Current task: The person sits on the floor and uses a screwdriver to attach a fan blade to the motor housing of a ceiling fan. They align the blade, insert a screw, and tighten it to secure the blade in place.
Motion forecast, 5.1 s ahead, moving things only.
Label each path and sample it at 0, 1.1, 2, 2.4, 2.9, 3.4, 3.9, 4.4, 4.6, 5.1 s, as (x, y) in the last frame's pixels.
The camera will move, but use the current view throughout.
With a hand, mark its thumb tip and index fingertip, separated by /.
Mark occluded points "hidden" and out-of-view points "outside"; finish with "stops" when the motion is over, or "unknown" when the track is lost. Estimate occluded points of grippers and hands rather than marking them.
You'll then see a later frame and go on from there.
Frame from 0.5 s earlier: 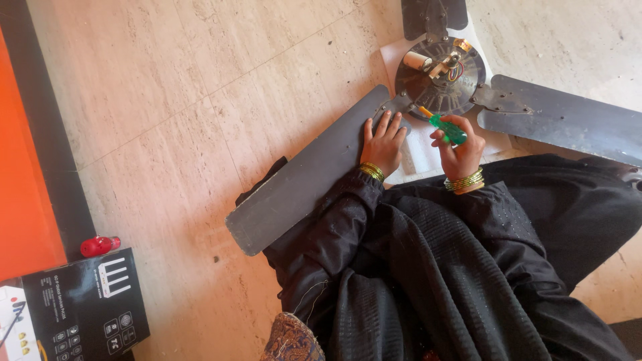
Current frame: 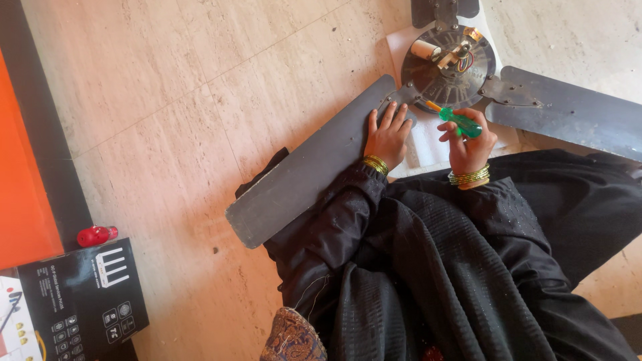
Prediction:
green-handled screwdriver: (454, 118) (419, 100) (428, 97) (445, 89) (429, 90) (428, 90) (437, 89) stops
left hand: (400, 141)/(409, 121) (409, 134)/(412, 101) (447, 95)/(447, 87) (451, 100)/(451, 71) (450, 90)/(455, 73) (452, 92)/(457, 75) (459, 99)/(464, 82) (461, 102)/(467, 79) (460, 100)/(468, 80) (458, 97)/(465, 82)
right hand: (449, 118)/(454, 113) (400, 95)/(425, 100) (432, 107)/(419, 89) (438, 86)/(454, 70) (427, 100)/(431, 77) (426, 97)/(432, 75) (432, 95)/(442, 73) stops

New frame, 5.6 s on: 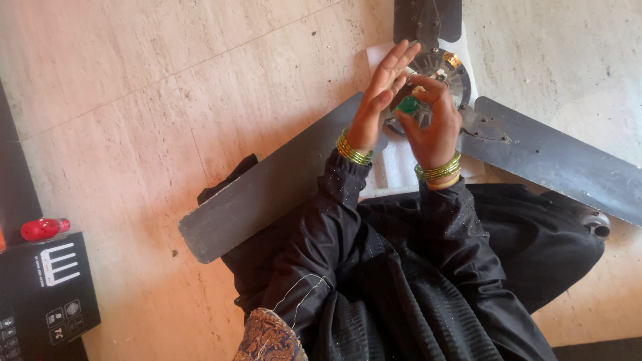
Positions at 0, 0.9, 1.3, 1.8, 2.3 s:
left hand: (391, 97)/(405, 43) (420, 83)/(412, 42) (417, 80)/(410, 38) (409, 82)/(403, 38) (397, 87)/(382, 50)
right hand: (399, 109)/(415, 93) (433, 90)/(426, 43) (429, 93)/(424, 53) (418, 99)/(416, 60) (415, 102)/(403, 70)

